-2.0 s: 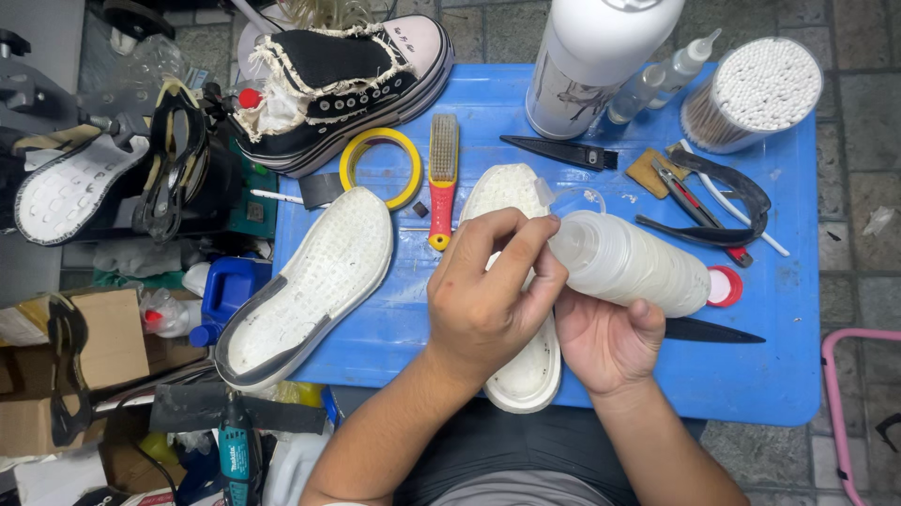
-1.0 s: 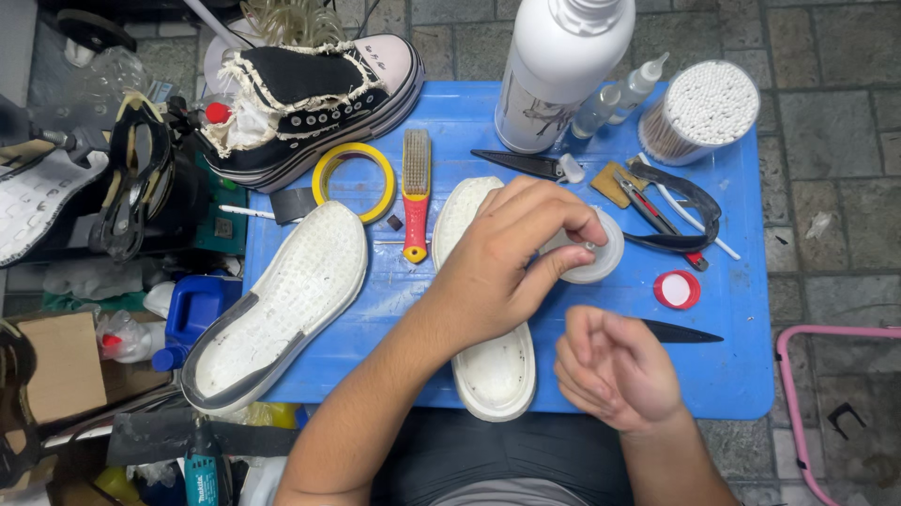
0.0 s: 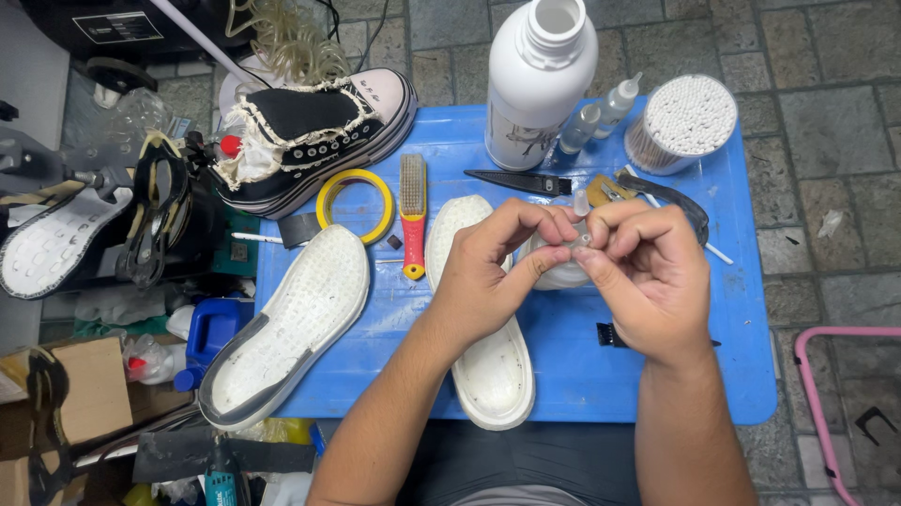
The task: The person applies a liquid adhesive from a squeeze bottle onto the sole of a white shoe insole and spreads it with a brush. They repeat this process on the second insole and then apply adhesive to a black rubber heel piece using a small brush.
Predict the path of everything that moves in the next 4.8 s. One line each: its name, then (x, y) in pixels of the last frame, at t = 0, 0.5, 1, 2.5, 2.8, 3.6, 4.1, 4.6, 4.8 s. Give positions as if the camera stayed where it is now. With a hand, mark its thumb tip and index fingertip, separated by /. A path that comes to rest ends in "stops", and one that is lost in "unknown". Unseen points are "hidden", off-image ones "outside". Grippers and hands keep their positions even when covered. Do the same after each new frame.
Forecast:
left hand: (562, 254)/(554, 239) (562, 257)/(551, 234) (563, 253)/(556, 229) (596, 204)/(593, 190) (481, 209)/(478, 217) (481, 373)/(472, 346) (475, 353)/(464, 339) (406, 334)/(402, 326) (431, 330)/(428, 311)
right hand: (584, 256)/(621, 247) (587, 254)/(608, 225) (589, 232)/(603, 229) (585, 222)/(591, 212) (629, 240)/(637, 231) (608, 309)/(572, 314) (613, 302)/(619, 294) (634, 289)/(659, 253) (656, 284)/(671, 248)

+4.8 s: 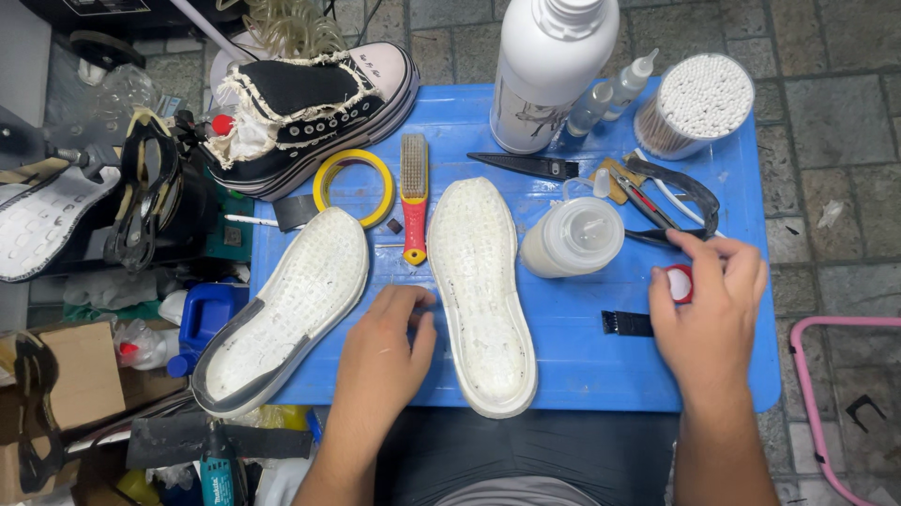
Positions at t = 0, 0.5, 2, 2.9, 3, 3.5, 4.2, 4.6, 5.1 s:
translucent glue squeeze bottle: (573, 238) (573, 238) (595, 251) (600, 257) (589, 257) (565, 264) (616, 256) (607, 262) (613, 265)
all-white shoe sole: (481, 297) (479, 298) (484, 294) (481, 295) (481, 295) (475, 296) (445, 288) stops
left hand: (428, 319)/(425, 300) (460, 307)/(425, 294) (489, 358)/(481, 340) (400, 330)/(400, 316) (420, 319)/(417, 301) (431, 294)/(439, 279) (393, 278)/(449, 254) stops
right hand: (657, 273)/(674, 237) (647, 269)/(614, 278) (653, 238)/(591, 224) (656, 243)/(586, 225) (646, 248)/(583, 226) (619, 254)/(556, 235) (641, 272)/(621, 226) (616, 288)/(616, 228) (613, 290)/(625, 226)

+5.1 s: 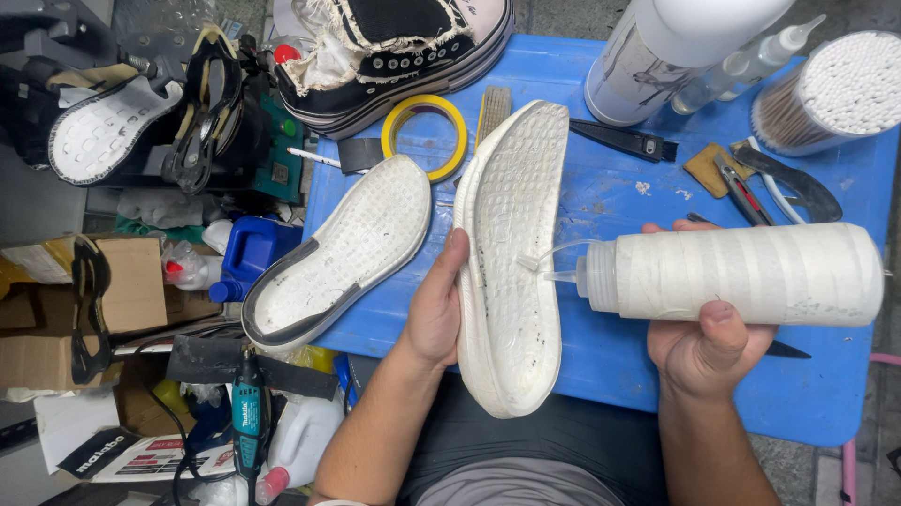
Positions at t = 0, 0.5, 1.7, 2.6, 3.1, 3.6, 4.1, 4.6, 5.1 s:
translucent glue squeeze bottle: (731, 274) (729, 281) (730, 295) (714, 307) (701, 306) (642, 242) (678, 198) stops
all-white shoe sole: (510, 259) (507, 254) (500, 225) (488, 200) (471, 194) (454, 221) (485, 234) (499, 251) (506, 255)
black glue brush: (783, 350) (783, 350) (783, 350) (783, 350) (783, 350) (783, 350) (783, 350) (738, 355) (687, 336)
left hand: (457, 235)/(515, 219) (454, 231)/(516, 219) (444, 210)/(493, 181) (431, 201)/(461, 149) (411, 208)/(451, 162) (387, 231)/(444, 189) (420, 239)/(484, 212) (434, 249)/(500, 226) (449, 251)/(510, 232)
right hand: (711, 300)/(736, 229) (708, 304)/(732, 236) (712, 325)/(740, 252) (696, 337)/(730, 260) (689, 337)/(713, 258) (718, 249)/(648, 208) (730, 275)/(622, 274) (729, 374)/(753, 340) (681, 362)/(698, 328)

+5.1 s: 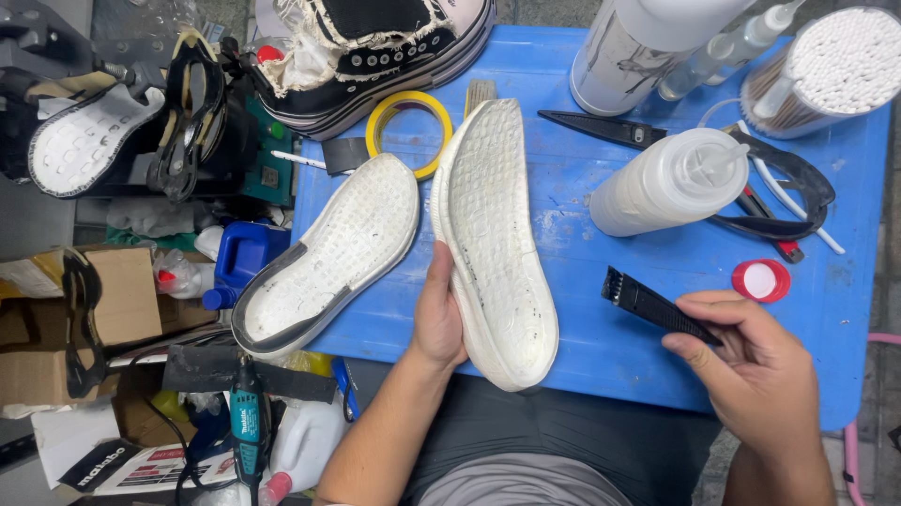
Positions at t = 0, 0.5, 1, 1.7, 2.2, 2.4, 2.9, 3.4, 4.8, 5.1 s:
all-white shoe sole: (494, 246) (493, 252) (500, 260) (498, 264) (496, 258) (495, 259) (486, 260) (487, 259) (470, 243) (469, 242)
black glue brush: (676, 318) (638, 303) (615, 285) (643, 278) (640, 294) (626, 298) (639, 285) (650, 285) (641, 289) (641, 289)
left hand: (437, 244)/(498, 222) (435, 252)/(499, 229) (445, 266)/(502, 241) (431, 269)/(505, 244) (433, 270)/(501, 242) (434, 268)/(500, 240) (415, 265)/(486, 230) (414, 264)/(487, 231) (395, 259)/(465, 214) (396, 260)/(465, 215)
right hand: (674, 345)/(689, 310) (656, 304)/(650, 292) (611, 292)/(630, 270) (644, 276)/(663, 263) (631, 300)/(660, 288) (615, 303)/(642, 292) (649, 285)/(663, 273) (656, 285)/(673, 277) stops

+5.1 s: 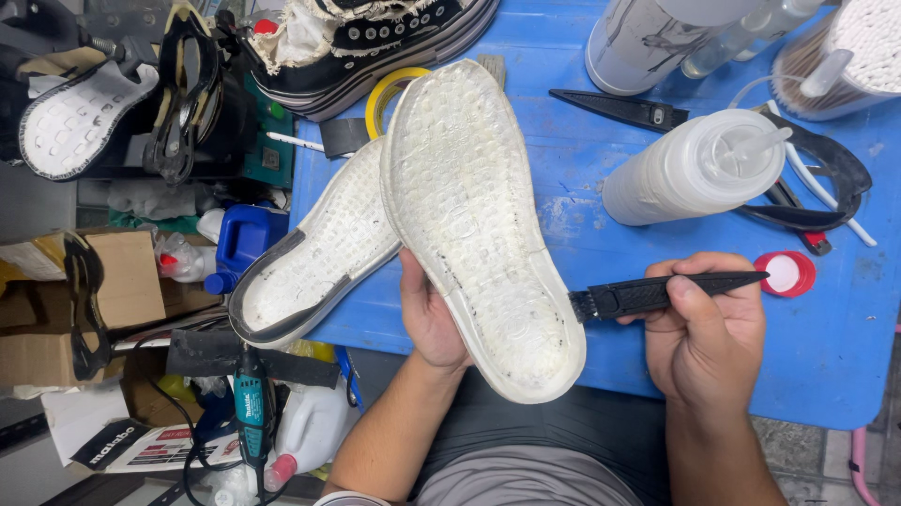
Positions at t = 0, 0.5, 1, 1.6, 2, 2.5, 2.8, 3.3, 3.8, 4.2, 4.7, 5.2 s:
all-white shoe sole: (480, 232) (483, 229) (479, 227) (472, 218) (454, 219) (453, 202) (455, 194) (442, 217) (447, 283) (457, 311) (470, 310) (427, 282)
black glue brush: (669, 292) (646, 332) (659, 328) (656, 323) (644, 323) (646, 323) (652, 329) (645, 312) (645, 307) (638, 297) (640, 276) (671, 280)
left hand: (402, 249)/(476, 203) (423, 249)/(489, 210) (421, 259)/(482, 214) (420, 277)/(476, 222) (416, 294)/(460, 233) (406, 273)/(461, 219) (403, 271)/(458, 217) (413, 313)/(455, 242) (438, 359)/(436, 255) (452, 346)/(444, 249) (481, 330)/(454, 262) (419, 350)/(418, 243)
right hand: (682, 283)/(690, 276) (625, 325)/(652, 309) (640, 315)/(668, 308) (633, 313)/(662, 299) (621, 317)/(649, 303) (636, 331)/(646, 310) (643, 334)/(648, 324) (640, 313)/(666, 325) (637, 306)/(661, 320) (634, 296)/(652, 307) (641, 276)/(658, 285) (668, 279)/(697, 282)

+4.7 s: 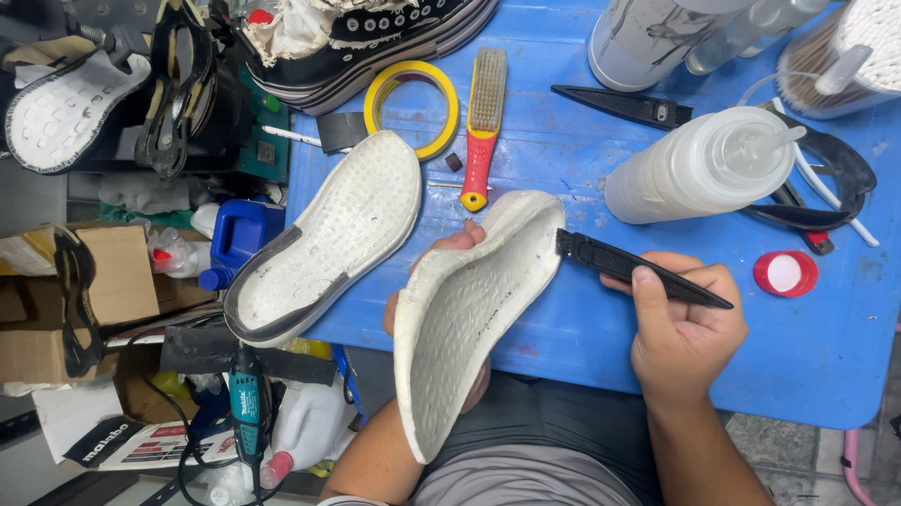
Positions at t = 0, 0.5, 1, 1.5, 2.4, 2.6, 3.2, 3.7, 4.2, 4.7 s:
all-white shoe sole: (472, 306) (427, 278) (418, 252) (439, 287) (452, 306) (462, 313) (495, 313) (515, 277) (512, 272) (517, 270)
black glue brush: (643, 271) (675, 276) (673, 277) (644, 290) (620, 344) (613, 339) (625, 317) (663, 301) (660, 269) (662, 279)
left hand: (483, 327)/(456, 257) (420, 347)/(418, 237) (397, 325)/(411, 230) (445, 354)/(427, 232) (471, 377)/(405, 258) (371, 406)/(425, 259) (469, 302)/(497, 194) (520, 253)/(508, 182) (514, 235)/(488, 184) (516, 289)/(498, 191)
right hand: (644, 271)/(662, 281) (672, 275)/(702, 278) (685, 275)/(711, 270) (635, 292)/(674, 301) (627, 319)/(627, 269) (618, 316)/(611, 259) (634, 292)/(624, 237) (757, 193)/(637, 204) (754, 172)/(666, 150) (771, 189)/(689, 192)

